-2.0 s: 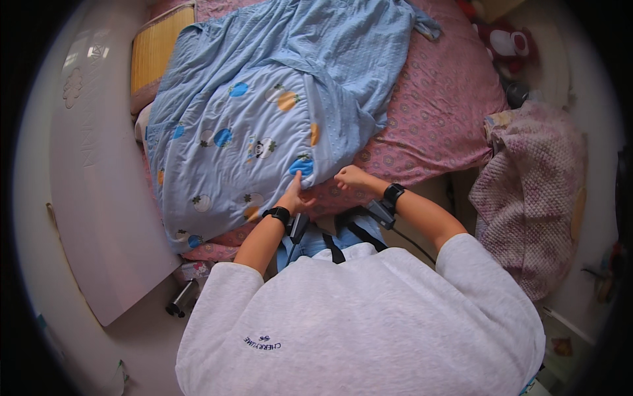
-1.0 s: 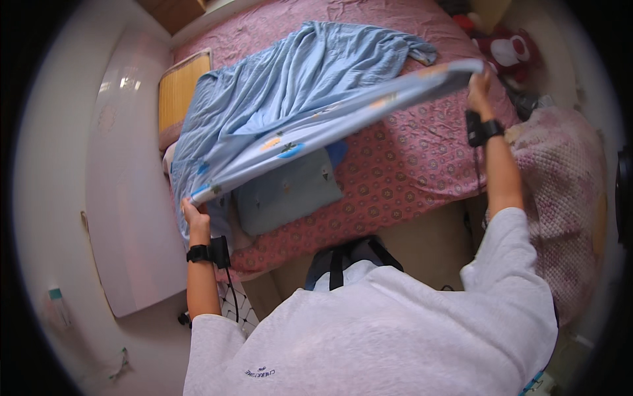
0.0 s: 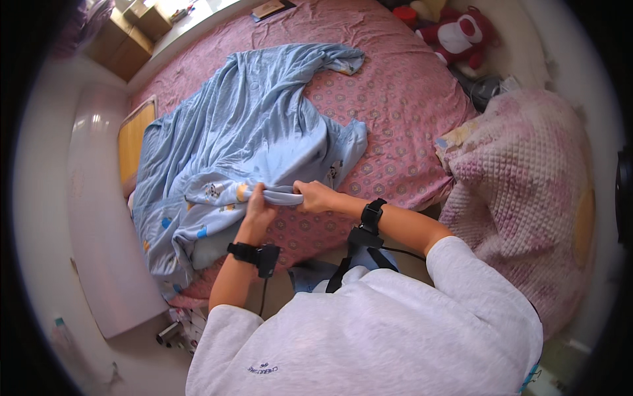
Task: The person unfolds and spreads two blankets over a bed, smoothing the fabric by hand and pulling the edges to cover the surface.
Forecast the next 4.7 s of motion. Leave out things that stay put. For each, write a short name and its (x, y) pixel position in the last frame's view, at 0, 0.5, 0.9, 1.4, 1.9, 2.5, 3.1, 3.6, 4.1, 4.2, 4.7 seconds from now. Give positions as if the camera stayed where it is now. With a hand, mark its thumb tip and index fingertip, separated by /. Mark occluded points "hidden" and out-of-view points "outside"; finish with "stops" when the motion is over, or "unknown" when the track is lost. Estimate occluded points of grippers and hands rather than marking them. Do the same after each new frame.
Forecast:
light blue blanket with pineapple print: (247, 144) (244, 138) (244, 139) (253, 126) (264, 110) (245, 135) (265, 130) (277, 122) (310, 136) (309, 146) (303, 147)
left hand: (263, 185)/(270, 184) (198, 191)/(209, 184) (333, 192)/(327, 180) (326, 163)/(328, 176) (351, 166)/(349, 171) (346, 171)/(344, 174) (343, 168)/(340, 175) (345, 174)/(360, 166) (400, 185)/(405, 189) (417, 195)/(419, 199) (383, 188)/(387, 192)
right hand: (298, 209)/(298, 196) (332, 185)/(330, 185) (326, 173)/(318, 176) (384, 103)/(382, 108) (361, 62)/(356, 47) (315, 105)/(313, 106) (398, 117)/(396, 121) (368, 170)/(352, 170) (481, 116)/(470, 115) (495, 152)/(488, 149) (482, 150)/(476, 150)

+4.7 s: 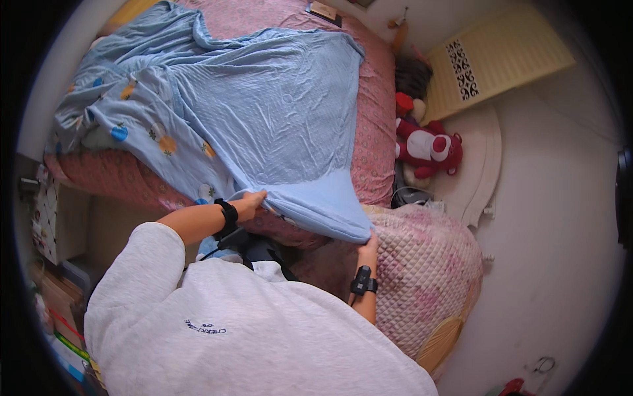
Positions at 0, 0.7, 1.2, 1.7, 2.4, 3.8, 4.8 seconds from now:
light blue blanket with pineapple print: (232, 114) (227, 110) (235, 127) (242, 135) (263, 100) (239, 124) (178, 95)
left hand: (264, 197)/(265, 204) (228, 185)/(224, 185) (197, 182)/(202, 177) (201, 217)/(202, 226) (256, 115)/(254, 119) (283, 200)/(283, 204) (97, 233)/(101, 236)
right hand: (371, 227)/(366, 224) (399, 179)/(394, 174) (391, 234)/(385, 229) (346, 257)/(348, 255) (351, 172)/(350, 173) (393, 220)/(394, 218) unknown

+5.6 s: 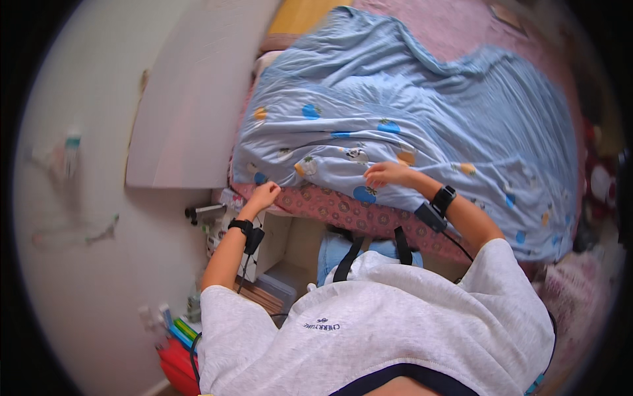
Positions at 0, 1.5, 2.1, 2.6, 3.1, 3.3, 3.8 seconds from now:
light blue blanket with pineapple print: (410, 129) (397, 100) (368, 121) (384, 135) (381, 124) (380, 124) (358, 113)
left hand: (277, 190)/(275, 189) (273, 85)/(271, 81) (250, 155)/(241, 154) (247, 160)/(243, 162) (240, 164)/(238, 166) (215, 152)/(214, 155) (208, 166)/(203, 158)
right hand: (370, 177)/(366, 180) (394, 84)/(401, 77) (414, 205)/(413, 213) (392, 191)/(386, 198) (395, 195)/(392, 200) (407, 185)/(403, 186) (413, 200)/(409, 201)

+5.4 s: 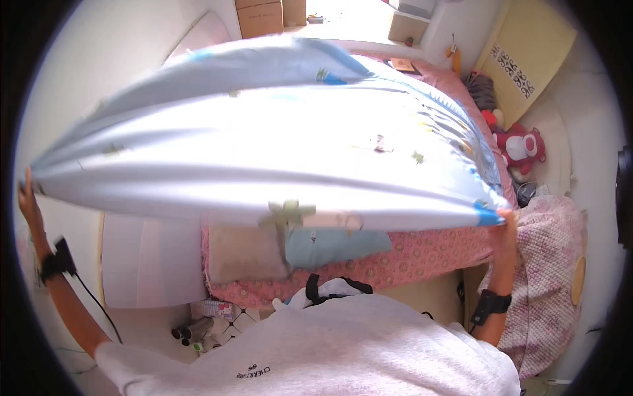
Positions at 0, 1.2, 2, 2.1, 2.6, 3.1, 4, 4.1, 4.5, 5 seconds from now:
light blue blanket with pineapple print: (316, 129) (331, 181) (348, 177) (357, 181) (382, 171) (382, 171) (409, 183) (408, 186) (422, 181) (444, 184)
right hand: (501, 208)/(501, 208) (390, 248)/(386, 251) (340, 253)/(336, 257) (347, 255)/(343, 259) (446, 315)/(443, 317) (473, 313)/(469, 314) (491, 220)/(489, 216) (490, 213)/(491, 206) (507, 206)/(504, 204) (523, 218)/(521, 217)

